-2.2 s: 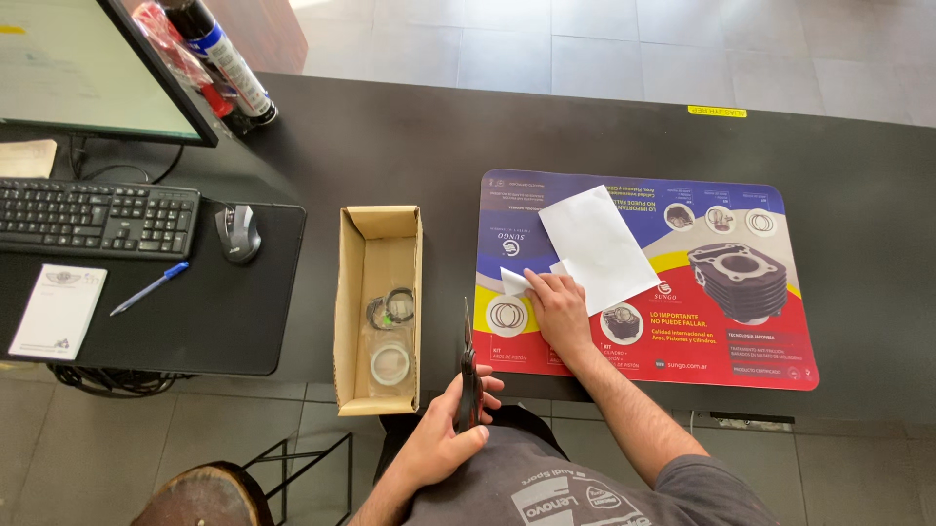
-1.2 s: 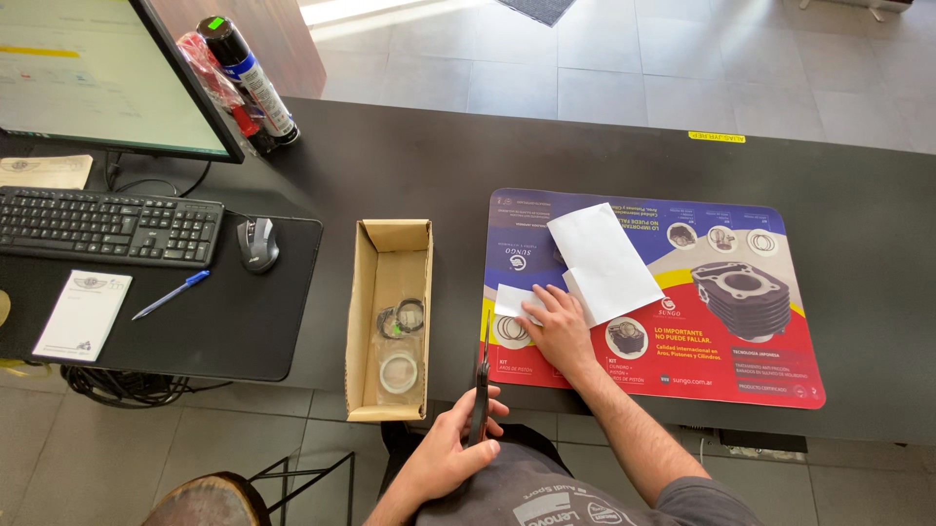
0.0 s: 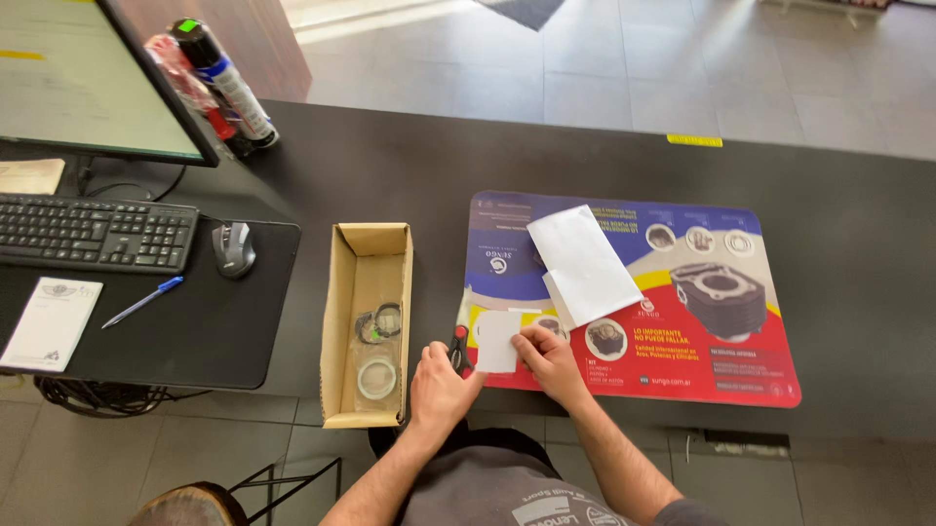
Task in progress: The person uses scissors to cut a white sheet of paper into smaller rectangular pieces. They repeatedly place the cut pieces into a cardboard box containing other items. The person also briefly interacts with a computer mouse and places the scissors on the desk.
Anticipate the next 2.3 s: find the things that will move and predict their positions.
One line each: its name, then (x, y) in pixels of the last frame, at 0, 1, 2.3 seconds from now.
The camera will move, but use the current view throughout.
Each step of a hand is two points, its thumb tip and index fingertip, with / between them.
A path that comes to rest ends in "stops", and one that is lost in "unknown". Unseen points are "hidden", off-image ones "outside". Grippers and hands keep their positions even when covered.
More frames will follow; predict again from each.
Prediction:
red and black scissors: (459, 345) (432, 389) (424, 462)
large white paper sheet: (584, 264) (584, 264) (398, 359)
small white paper rectangle: (497, 340) (464, 376) (459, 430)
thin white paper strip: (525, 310) (515, 373) hidden
left hand: (477, 369)/(449, 364) (459, 385)/(456, 380) (432, 452)/(432, 452)
right hand: (516, 339)/(515, 349) (523, 395)/(523, 362) (455, 403)/(438, 404)

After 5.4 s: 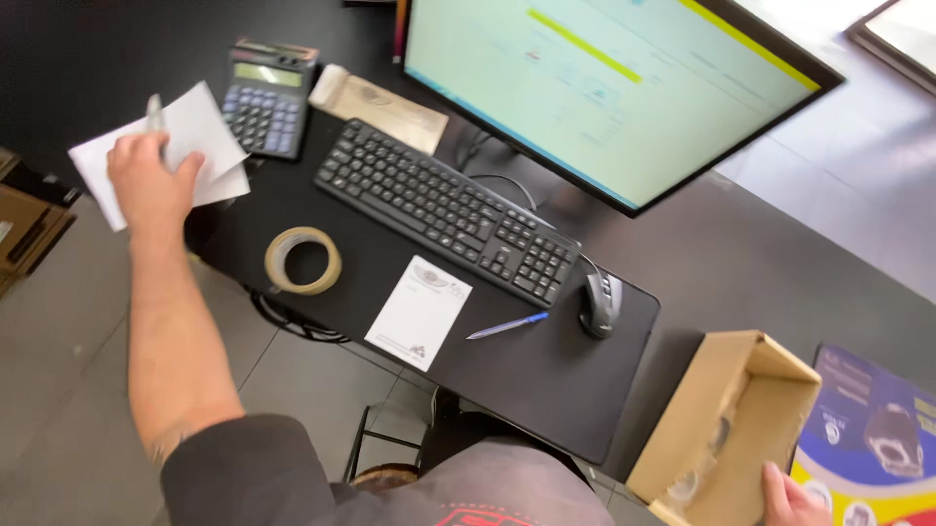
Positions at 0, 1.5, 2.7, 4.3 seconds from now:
red and black scissors: (156, 131) (146, 173) stops
open cardboard box: (727, 435) (734, 404) stops
left hand: (200, 155)/(166, 137) (245, 209)/(207, 207) (473, 522)/(468, 499) outside
right hand: (771, 464)/(762, 481) (610, 413)/(601, 408) (596, 319)/(605, 298) (600, 319)/(622, 297)

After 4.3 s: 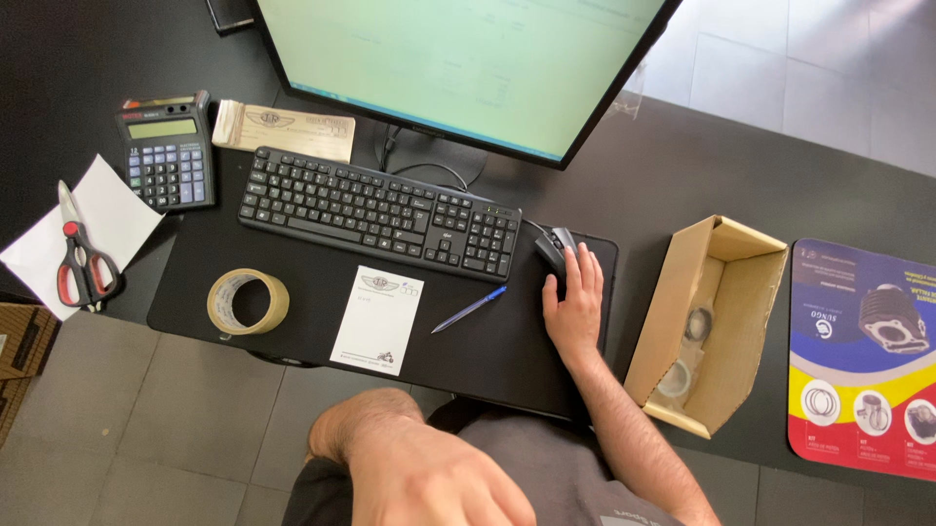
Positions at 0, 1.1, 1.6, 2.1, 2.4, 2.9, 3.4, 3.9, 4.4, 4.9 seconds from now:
small white paper rectangle: hidden (600, 435) (544, 381) (537, 323) (539, 328) (546, 315) (542, 302) (535, 309) (522, 322) (462, 334)
left hand: outside/(422, 513) (597, 443)/(568, 446) (538, 386)/(524, 387) (418, 389)/(406, 392) (389, 381)/(378, 387) (403, 463)/(396, 470) (338, 426)/(335, 428) (367, 523)/(353, 514) (407, 510)/(390, 489) (381, 395)/(371, 385)
right hand: (553, 278)/(568, 250) (625, 431)/(621, 431) (562, 374)/(561, 383) (553, 336)/(549, 343) (555, 339)/(552, 348) (564, 326)/(556, 340) (561, 314)/(554, 317) (554, 320)/(546, 323) (539, 329)/(533, 332) (483, 332)/(481, 340)

